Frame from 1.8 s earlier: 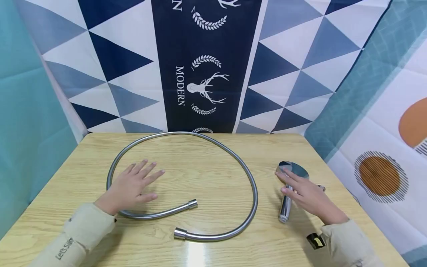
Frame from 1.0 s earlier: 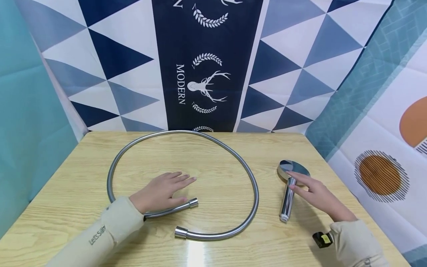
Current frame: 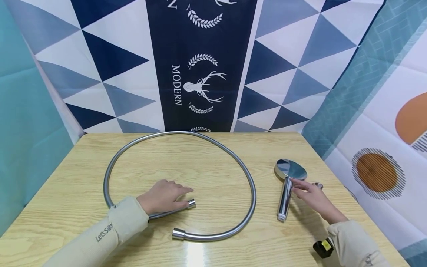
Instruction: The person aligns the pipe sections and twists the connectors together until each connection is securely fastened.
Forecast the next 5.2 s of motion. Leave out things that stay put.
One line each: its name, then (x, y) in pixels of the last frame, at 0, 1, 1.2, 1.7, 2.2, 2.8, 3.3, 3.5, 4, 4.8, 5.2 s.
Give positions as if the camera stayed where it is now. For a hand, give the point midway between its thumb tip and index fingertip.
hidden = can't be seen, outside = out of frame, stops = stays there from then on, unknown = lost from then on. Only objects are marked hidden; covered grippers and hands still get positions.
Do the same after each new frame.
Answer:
chrome handheld shower head: (290, 177) (285, 174) (282, 171) (284, 165) (284, 169) (283, 180) (282, 177) (283, 175) (284, 176) (284, 177) (279, 168)
left hand: (197, 197) (196, 201) (196, 201) (197, 201) (196, 203) (193, 209) (193, 208) (193, 208) (193, 209) (195, 203) (201, 186)
right hand: (298, 184) (294, 186) (293, 182) (300, 178) (296, 186) (285, 196) (282, 194) (270, 186) (250, 175) (246, 173) (246, 166)

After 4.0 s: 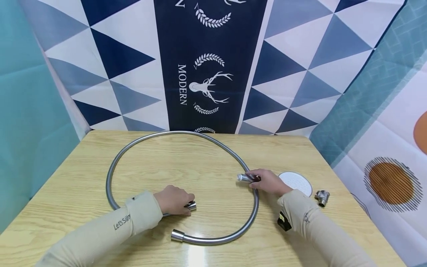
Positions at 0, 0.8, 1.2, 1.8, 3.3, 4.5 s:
chrome handheld shower head: (290, 182) (290, 184) (285, 175) (289, 173) (290, 181) (290, 182)
left hand: (195, 211) (197, 205) (203, 188) (211, 187) (218, 187) (218, 188)
right hand: (254, 179) (250, 177) (250, 169) (244, 171) (235, 184) (237, 183)

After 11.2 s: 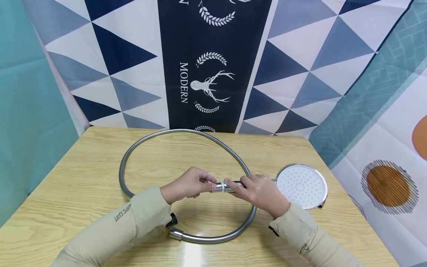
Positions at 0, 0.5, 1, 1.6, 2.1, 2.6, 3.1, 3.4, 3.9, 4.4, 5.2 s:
left hand: (224, 187) (225, 184) (223, 187) (222, 180) (223, 185) (223, 182) (222, 178) (222, 185) stops

